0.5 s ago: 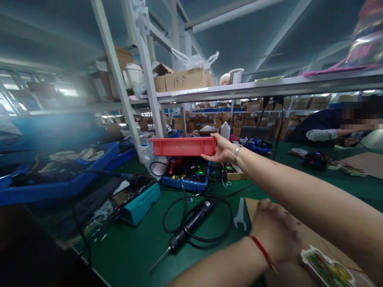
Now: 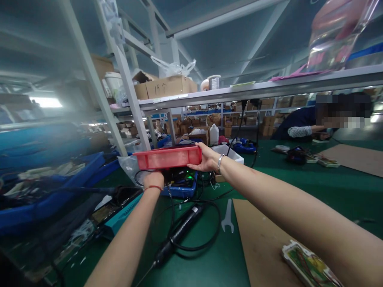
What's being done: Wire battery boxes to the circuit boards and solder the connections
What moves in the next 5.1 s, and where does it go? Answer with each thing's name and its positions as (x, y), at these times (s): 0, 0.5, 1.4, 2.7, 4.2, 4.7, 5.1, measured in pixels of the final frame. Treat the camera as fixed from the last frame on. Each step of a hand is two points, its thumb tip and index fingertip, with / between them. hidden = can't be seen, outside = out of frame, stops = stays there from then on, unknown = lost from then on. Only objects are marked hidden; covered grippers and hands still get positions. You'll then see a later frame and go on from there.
red plastic parts tray: (168, 157) (179, 163) stops
red and blue wire stripper: hidden (207, 240) outside outside stops
circuit board in white shell with wired batteries: (308, 265) (308, 265) (325, 279) (327, 286) outside outside outside
left hand: (165, 177)/(160, 177) (191, 258)/(193, 258) (353, 259)/(345, 252) (352, 266)/(355, 270) (366, 269)/(370, 283) (368, 271)/(372, 280) (349, 256)/(347, 263)
right hand: (195, 144)/(191, 151) (214, 169)/(210, 174) outside (367, 270)/(368, 274) (367, 270)/(358, 263) (368, 270)/(364, 270) (377, 272)/(360, 258)

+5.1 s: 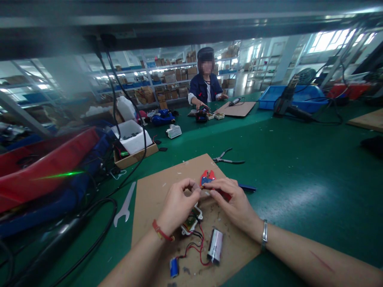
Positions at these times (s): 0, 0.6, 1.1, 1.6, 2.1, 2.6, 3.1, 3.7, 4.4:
red and blue wire stripper: (213, 183) (213, 183) (213, 183) (213, 183) (213, 183) (218, 185) (229, 170) (211, 190) (213, 189)
circuit board in white shell with wired batteries: (191, 220) (192, 220) (193, 221) (194, 221) (193, 221) (193, 220) (192, 215) (190, 212) (189, 211)
left hand: (199, 189)/(198, 195) (202, 189)/(201, 196) (205, 192)/(205, 198) (207, 195)/(208, 197) (200, 191)/(200, 198) (197, 189)/(197, 194) (190, 183)/(191, 187) stops
right hand: (211, 191)/(204, 186) (210, 195)/(201, 186) (210, 193)/(206, 189) (210, 191)/(211, 195) (212, 189)/(207, 187) (216, 198)/(212, 176) (230, 171)/(219, 169) (217, 187)/(207, 197) (216, 189)/(208, 200)

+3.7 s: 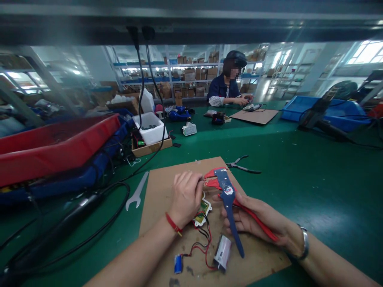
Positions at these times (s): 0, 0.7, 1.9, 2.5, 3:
left hand: (203, 182)/(203, 184) (203, 182)/(203, 186) (203, 179)/(200, 184) (191, 158)/(188, 164) (198, 124)/(193, 120)
right hand: (234, 193)/(222, 201) (233, 195)/(221, 205) (232, 190)/(232, 195) (247, 170)/(241, 167) (248, 172)/(243, 166)

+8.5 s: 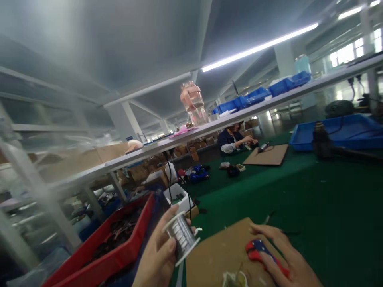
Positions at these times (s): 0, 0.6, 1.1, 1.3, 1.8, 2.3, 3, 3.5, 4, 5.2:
circuit board in white shell with wired batteries: (236, 281) (236, 281) (236, 281) (236, 281) (236, 281) (236, 281) (236, 281) outside outside (217, 267)
spool of solder wire: (181, 237) outside outside (207, 273) (211, 269) (214, 238) (228, 238) stops
left hand: (174, 234)/(175, 207) outside/(214, 247) outside/(211, 249) (202, 278)/(204, 240) (209, 266)/(210, 236) (218, 242)/(211, 218) (231, 252)/(233, 235) outside/(238, 270) outside/(223, 259) (200, 238)/(200, 234)
right hand: (264, 250)/(253, 227) (263, 276)/(261, 281) outside unknown

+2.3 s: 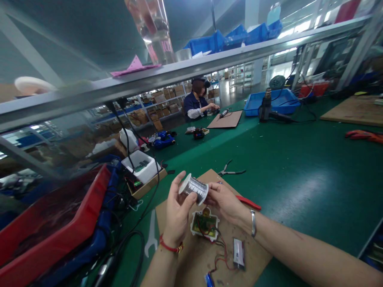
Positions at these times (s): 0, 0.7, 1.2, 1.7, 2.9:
circuit board in white shell with wired batteries: (205, 224) (205, 224) (210, 221) (199, 227) (202, 215)
spool of solder wire: (194, 189) (201, 186) (205, 185) stops
left hand: (194, 192)/(184, 174) (200, 196)/(201, 184) (218, 230)/(206, 207) (200, 223)/(194, 203) (174, 194)/(173, 190)
right hand: (201, 189)/(202, 193) (217, 173)/(217, 175) (211, 190)/(210, 192) (217, 184)/(216, 187) (238, 174)/(225, 167)

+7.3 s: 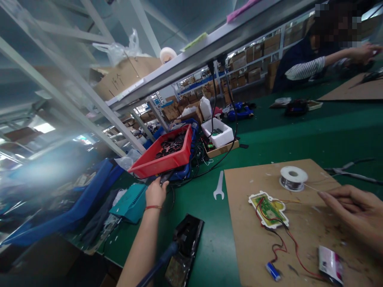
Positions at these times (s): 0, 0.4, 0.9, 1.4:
black stand with soldering iron: (183, 249) (183, 249) (183, 249) (186, 238)
left hand: (167, 181)/(162, 179) (168, 175)/(162, 173) (156, 211)/(153, 198) (191, 261)/(175, 241)

